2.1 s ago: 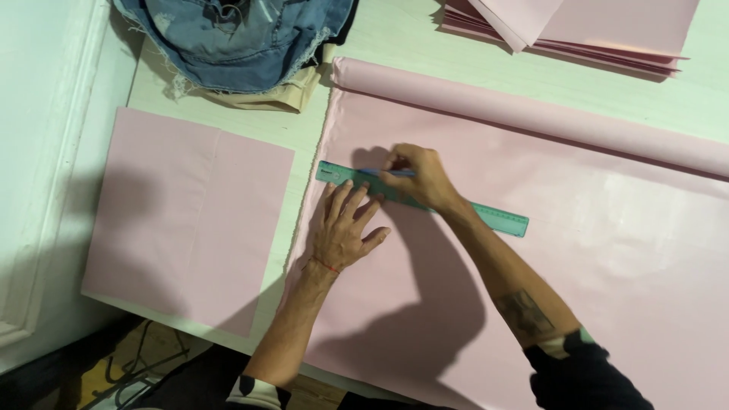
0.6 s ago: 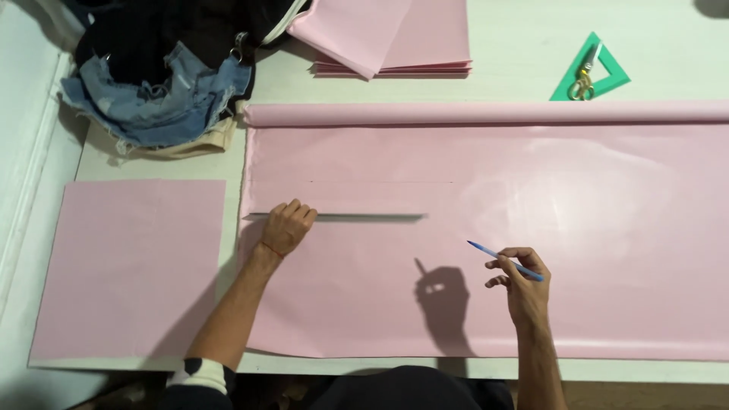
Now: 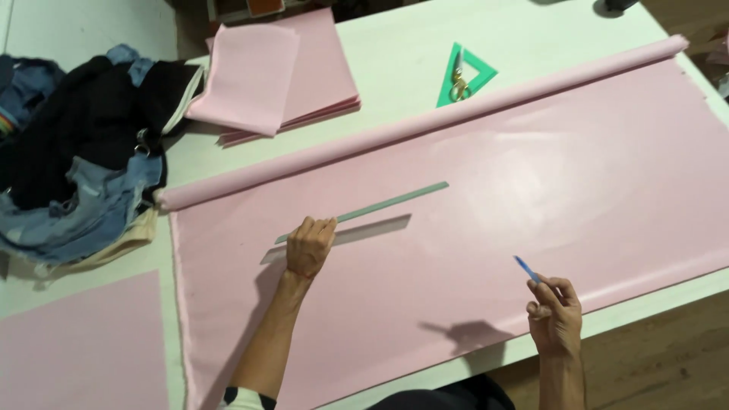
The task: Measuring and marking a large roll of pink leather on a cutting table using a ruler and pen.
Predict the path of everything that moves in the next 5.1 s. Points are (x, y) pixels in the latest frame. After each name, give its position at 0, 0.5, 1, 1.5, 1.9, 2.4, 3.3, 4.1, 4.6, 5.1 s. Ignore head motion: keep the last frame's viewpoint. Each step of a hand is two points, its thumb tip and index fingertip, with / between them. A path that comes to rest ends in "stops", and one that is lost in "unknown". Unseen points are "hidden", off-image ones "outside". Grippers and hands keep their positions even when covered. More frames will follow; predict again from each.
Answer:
green straight ruler: (362, 212) (404, 169) (401, 166) (412, 169) (421, 172) (422, 174) (558, 219) (660, 166) (657, 160) (660, 156)
blue ballpoint pen: (534, 277) (621, 234) (578, 203) (588, 213) (619, 219) (649, 233) (703, 256) (722, 174) (726, 165) (723, 165)
left hand: (330, 225)/(332, 218) (383, 178)/(385, 174) (405, 176)/(402, 173) (458, 167)/(453, 163) (441, 176)/(436, 171) (443, 169)/(442, 171) (585, 212)/(585, 211) (680, 198)/(670, 179) (662, 205)/(637, 178) (659, 200)/(636, 175)
right hand: (544, 282)/(549, 279) (625, 238)/(620, 233) (580, 205)/(568, 203) (591, 212)/(581, 218) (620, 218)/(610, 223) (653, 232)/(640, 237) (686, 241)/(663, 244) (709, 173)/(712, 153) (712, 163)/(715, 145) (711, 162)/(716, 143)

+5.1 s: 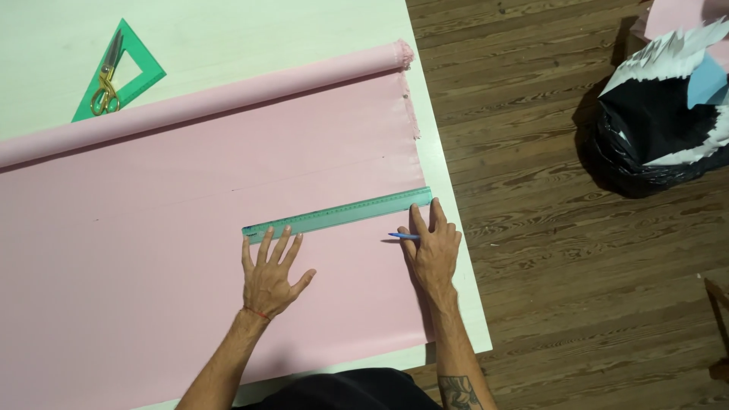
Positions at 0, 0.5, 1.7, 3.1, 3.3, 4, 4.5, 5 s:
blue ballpoint pen: (410, 237) (411, 233) (367, 230) (281, 204) (277, 207) (279, 206) (291, 176) (295, 175)
right hand: (398, 230)/(414, 206) (399, 228)/(415, 203) (356, 247)/(371, 213) (259, 215)/(272, 208) (258, 217)/(270, 211) (259, 215)/(271, 209) (269, 176)/(284, 178) (274, 173)/(291, 176)

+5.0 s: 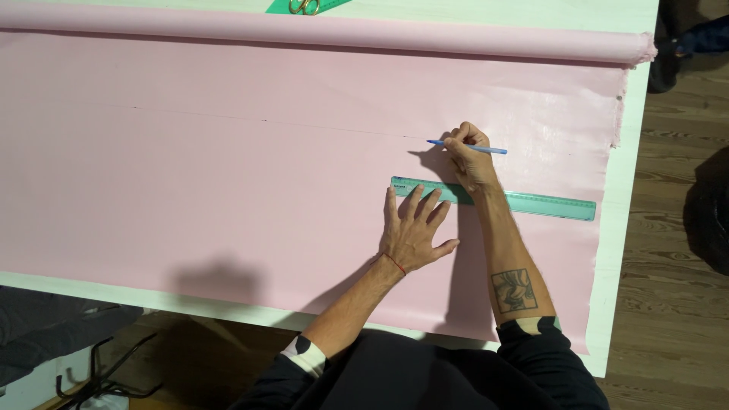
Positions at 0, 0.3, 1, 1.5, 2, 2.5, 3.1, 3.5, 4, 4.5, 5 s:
green straight ruler: (494, 199) (495, 200) (494, 199) (496, 197) (496, 199) (495, 199) (477, 205) (332, 192) (308, 191) stops
blue ballpoint pen: (467, 147) (468, 146) (457, 152) (429, 172) (430, 173) (427, 173) (508, 192) (444, 255) (413, 238) stops
left hand: (458, 244)/(445, 202) (458, 245)/(445, 203) (458, 244)/(446, 202) (453, 248)/(444, 208) (453, 249)/(443, 209) (455, 249)/(443, 210) (438, 253)/(431, 207) (304, 242)/(291, 199) (280, 240)/(267, 197) stops
right hand: (446, 138)/(461, 146) (446, 138)/(462, 146) (434, 151)/(445, 154) (406, 174)/(421, 174) (408, 173)/(422, 173) (407, 173)/(422, 172) (489, 166)/(491, 163) (435, 239)/(432, 222) (398, 222)/(399, 201) stops

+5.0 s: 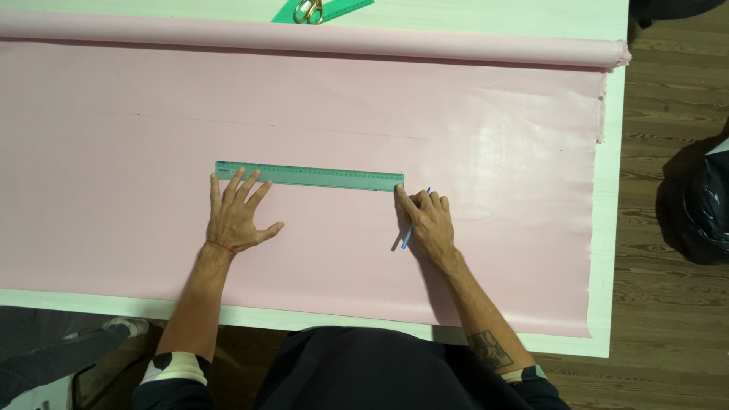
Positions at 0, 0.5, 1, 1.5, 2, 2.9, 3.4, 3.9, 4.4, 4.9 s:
green straight ruler: (310, 177) (312, 177) (339, 170) (345, 172) (344, 170) (335, 171) stops
blue ballpoint pen: (415, 220) (419, 223) (315, 161) (280, 147) (285, 138) (304, 117) (293, 127) (272, 145) stops
left hand: (283, 226)/(268, 183) (284, 223)/(269, 182) (302, 225)/(293, 176) (306, 229)/(298, 193) (308, 228)/(302, 189) (309, 229)/(296, 178) (309, 229)/(298, 180) stops
right hand: (400, 207)/(399, 185) (403, 206)/(401, 186) (292, 152)/(298, 148) (256, 150)/(268, 148) (259, 143)/(269, 143) (281, 112)/(291, 117) (270, 126)/(280, 128) (248, 149)/(260, 147) stops

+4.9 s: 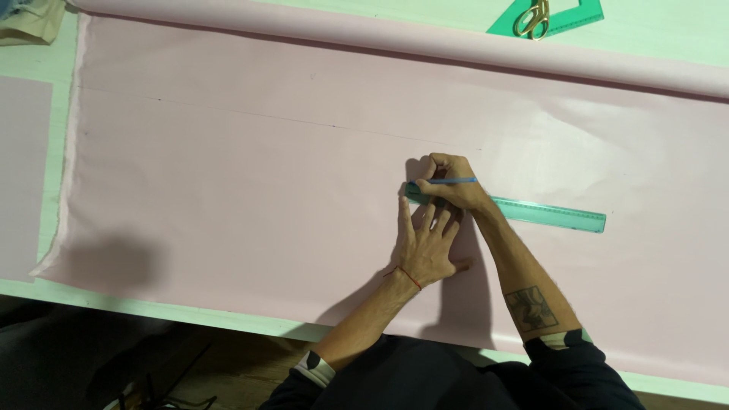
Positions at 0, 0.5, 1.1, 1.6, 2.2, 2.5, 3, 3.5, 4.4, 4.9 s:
green straight ruler: (506, 208) (491, 210) (316, 186) (318, 188) (318, 186) (320, 190) (323, 193) (327, 183) (322, 188) (318, 190)
blue ballpoint pen: (444, 181) (485, 165) (429, 249) (420, 249) (418, 251) (422, 253) (375, 195) (251, 158) (248, 161) (267, 143)
left hand: (476, 264)/(455, 215) (451, 263)/(440, 214) (286, 244)/(271, 193) (282, 243)/(272, 193) (283, 243)/(273, 193) (284, 245)/(274, 194) (284, 246)/(275, 194) (287, 249)/(280, 207) stops
right hand: (417, 183)/(431, 181) (456, 152)/(462, 157) (430, 234)/(424, 206) (417, 229)/(417, 204) (421, 230)/(418, 206) (419, 231)/(420, 205) (356, 177)/(362, 173) (231, 165)/(242, 160) (226, 165)/(238, 161) (244, 142)/(254, 144)

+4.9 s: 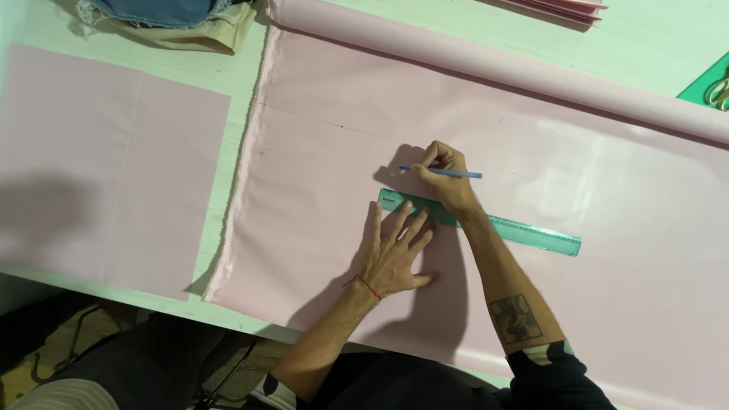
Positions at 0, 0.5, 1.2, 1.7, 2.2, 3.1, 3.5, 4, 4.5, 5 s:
green straight ruler: (480, 223) (475, 224) (475, 222) (478, 224) (477, 219) (477, 220) (481, 223) (494, 233) (573, 321) (675, 363)
blue ballpoint pen: (442, 172) (448, 172) (447, 172) (417, 191) (416, 190) (417, 190) (419, 192) (551, 267) (623, 390) outside
left hand: (435, 281)/(429, 233) (435, 277)/(428, 225) (436, 275)/(428, 225) (442, 275)/(427, 228) (441, 276)/(424, 233) (441, 276)/(425, 234) (443, 277)/(428, 235) (448, 290)/(444, 243) (523, 378)/(528, 325) outside/(626, 371)
right hand: (414, 166)/(427, 171) (421, 165)/(434, 171) (420, 166)/(433, 171) (393, 188)/(408, 187) (390, 188)/(405, 187) (391, 187)/(407, 186) (395, 190)/(410, 189) (526, 242)/(533, 242) (598, 360)/(603, 361) outside

